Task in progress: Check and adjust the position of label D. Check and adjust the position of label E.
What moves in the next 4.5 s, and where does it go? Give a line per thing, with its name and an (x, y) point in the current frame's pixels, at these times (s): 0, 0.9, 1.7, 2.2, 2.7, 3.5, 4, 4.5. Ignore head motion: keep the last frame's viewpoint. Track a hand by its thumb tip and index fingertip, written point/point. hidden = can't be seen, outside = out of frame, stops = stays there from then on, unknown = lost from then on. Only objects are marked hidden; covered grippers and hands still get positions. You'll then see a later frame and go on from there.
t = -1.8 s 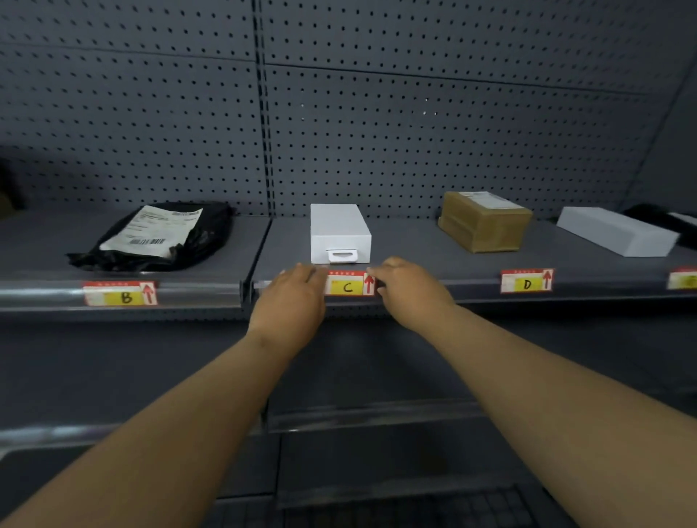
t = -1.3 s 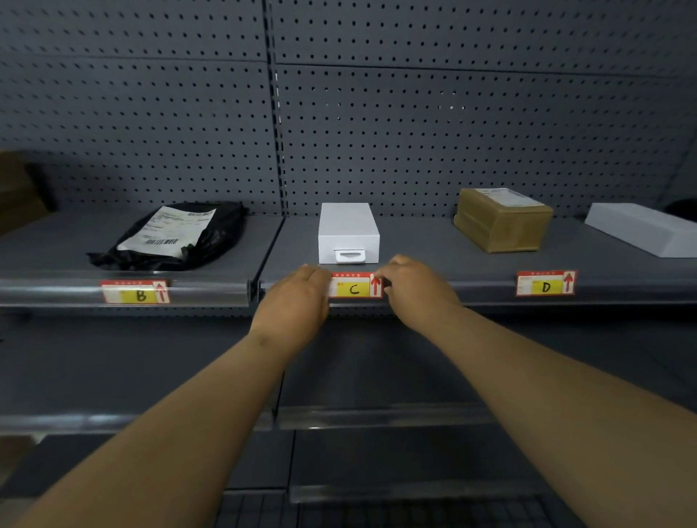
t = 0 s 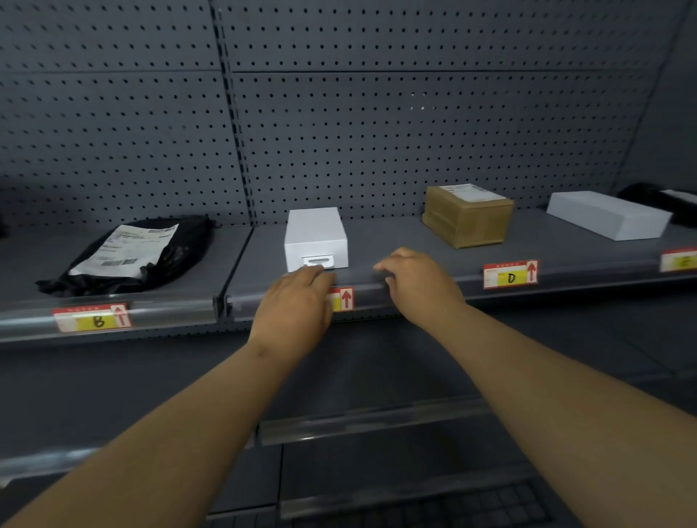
red and yellow label D: (510, 274) (506, 276) (501, 282) (497, 286) (494, 286) (494, 287) (492, 287) (466, 288)
left hand: (326, 298)/(330, 273) (489, 292)/(482, 255) (489, 286)/(487, 258) (491, 288)/(485, 264) (493, 290)/(488, 264) (494, 292)/(491, 264) (495, 290)/(492, 263) (594, 274)/(585, 243)
right hand: (398, 279)/(376, 266) (551, 279)/(523, 263) (547, 275)/(518, 267) (549, 277)/(521, 269) (543, 268)/(528, 265) (549, 279)/(529, 272) (543, 281)/(528, 269) (637, 253)/(602, 231)

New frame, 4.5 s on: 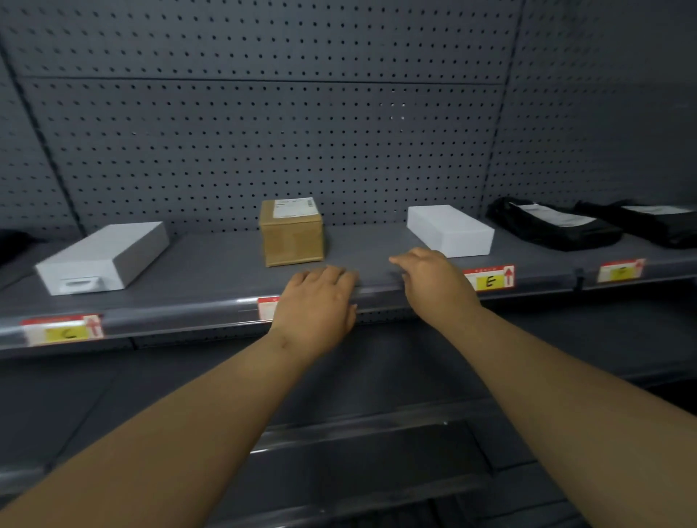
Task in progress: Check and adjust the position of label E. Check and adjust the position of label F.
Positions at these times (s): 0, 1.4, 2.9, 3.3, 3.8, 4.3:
red and yellow label E: (488, 279) (480, 284) (474, 290) (481, 289) (468, 291) (468, 291)
red and yellow label F: (621, 270) (621, 270) (621, 270) (621, 270) (621, 270) (598, 274)
left hand: (356, 299)/(356, 265) (474, 293)/(465, 269) (465, 297)/(463, 272) (477, 291)/(473, 272) (581, 280)/(579, 250) (604, 280)/(595, 250)
right hand: (417, 275)/(392, 251) (538, 284)/(509, 277) (528, 284)/(495, 271) (541, 281)/(505, 262) (640, 271)/(608, 244) (659, 273)/(623, 251)

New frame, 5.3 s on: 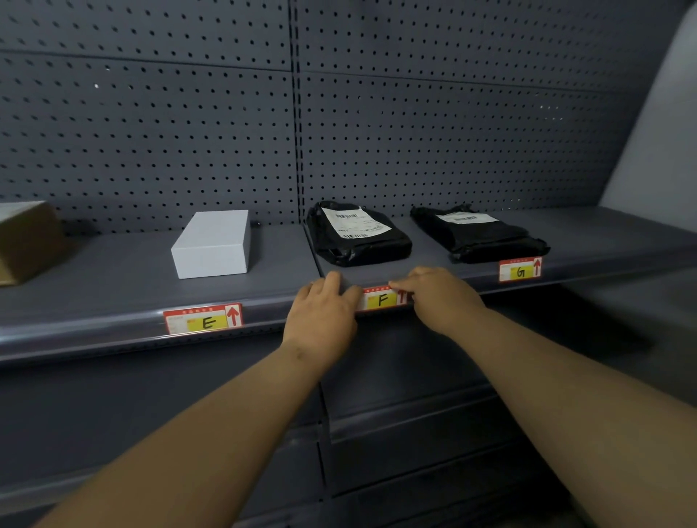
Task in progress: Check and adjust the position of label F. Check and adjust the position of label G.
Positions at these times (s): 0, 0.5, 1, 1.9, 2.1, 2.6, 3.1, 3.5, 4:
red and yellow label F: (382, 297) (359, 307) stops
left hand: (353, 305)/(357, 278) (426, 284)/(431, 248) (490, 282)/(493, 248) (494, 278)/(497, 251) stops
right hand: (421, 294)/(388, 276) (510, 263)/(476, 234) (542, 277)/(523, 252) (548, 290)/(527, 261) (549, 289)/(528, 264) (550, 289)/(535, 271) (545, 289)/(525, 272) (546, 286)/(521, 261) (538, 289)/(520, 268)

